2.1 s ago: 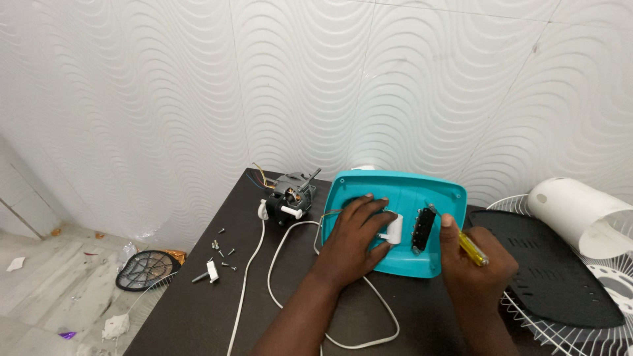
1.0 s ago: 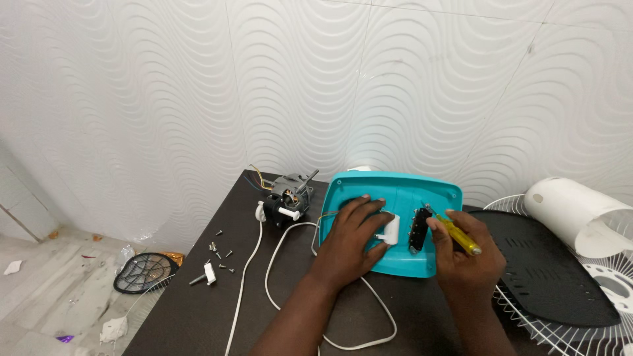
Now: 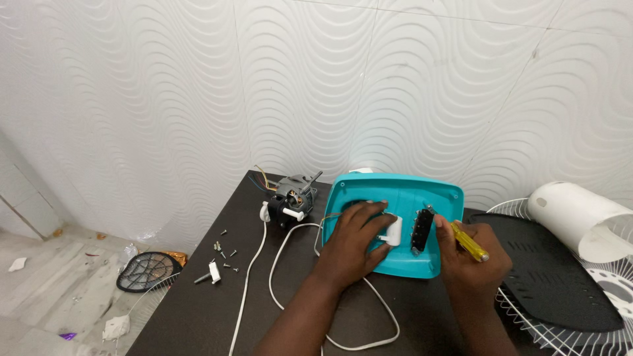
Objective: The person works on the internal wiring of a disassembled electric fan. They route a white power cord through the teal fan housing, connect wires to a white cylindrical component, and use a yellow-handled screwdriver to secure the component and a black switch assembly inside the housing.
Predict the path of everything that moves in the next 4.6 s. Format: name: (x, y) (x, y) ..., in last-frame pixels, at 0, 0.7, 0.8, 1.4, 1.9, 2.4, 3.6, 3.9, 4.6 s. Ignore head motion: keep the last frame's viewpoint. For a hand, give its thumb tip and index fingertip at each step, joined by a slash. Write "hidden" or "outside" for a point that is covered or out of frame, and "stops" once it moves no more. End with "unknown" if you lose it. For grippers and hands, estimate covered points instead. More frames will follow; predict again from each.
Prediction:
yellow-handled screwdriver: (464, 238) (461, 235) (460, 233) (458, 248) (411, 256) (412, 256) (360, 270) (332, 248) (328, 254)
left hand: (388, 250)/(393, 219) (387, 249)/(393, 219) (388, 250)/(394, 218) (388, 249)/(393, 219) (388, 246)/(391, 217) (386, 247)/(390, 216) (307, 243)/(303, 238) (300, 233)/(299, 231) (298, 234)/(298, 231)
right hand: (437, 220)/(454, 232) (436, 221)/(450, 217) (434, 220)/(451, 217) (431, 224)/(445, 228) (388, 240)/(394, 240) (387, 242)/(391, 243) (335, 266)/(339, 263) (309, 248)/(313, 249) (310, 253)/(311, 256)

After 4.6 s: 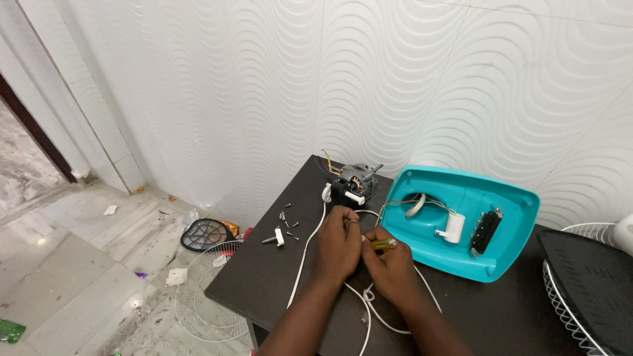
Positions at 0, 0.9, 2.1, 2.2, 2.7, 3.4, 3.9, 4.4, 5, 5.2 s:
yellow-handled screwdriver: (380, 244) (380, 244) (381, 246) (384, 246) (421, 235) (456, 265) (475, 276) (476, 274) (488, 275) (493, 274)
left hand: (353, 221)/(353, 218) (278, 217)/(280, 211) (303, 240)/(301, 235) (311, 238)/(311, 231) (396, 235)/(396, 230) (398, 247)/(398, 243) (425, 258)/(426, 253) (457, 257)/(455, 243) (469, 260)/(468, 246) (472, 265)/(483, 232)
right hand: (362, 241)/(362, 244) (360, 239)/(361, 246) (359, 241)/(362, 248) (362, 239)/(364, 247) (405, 228)/(401, 242) (428, 261)/(436, 280) (453, 263)/(455, 272) (460, 270)/(458, 255) (472, 270)/(469, 260) (483, 274)/(486, 263)

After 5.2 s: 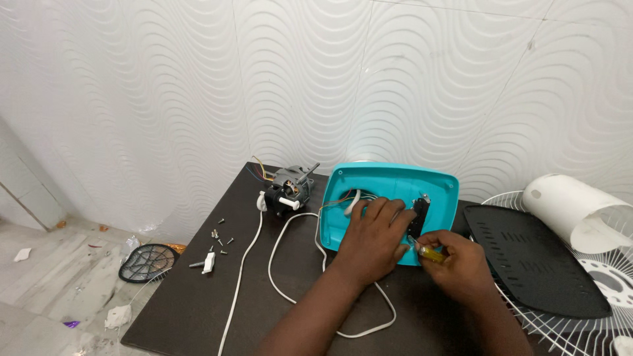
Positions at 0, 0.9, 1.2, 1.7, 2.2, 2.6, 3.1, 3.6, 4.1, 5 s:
yellow-handled screwdriver: (427, 252) (427, 246) (424, 245) (423, 247) (420, 249) (417, 250) stops
left hand: (406, 248)/(411, 215) (409, 247)/(406, 216) (404, 247)/(405, 216) (402, 243)/(407, 216) (394, 238)/(405, 219) (388, 233)/(403, 218) stops
right hand: (419, 254)/(421, 242) (415, 248)/(420, 242) (412, 249)/(421, 240) (415, 252)/(421, 236) (411, 250)/(420, 237) (409, 246)/(423, 244) (408, 253)/(419, 246) (408, 246)/(422, 248) (408, 254)/(421, 246) (408, 251)/(422, 250)

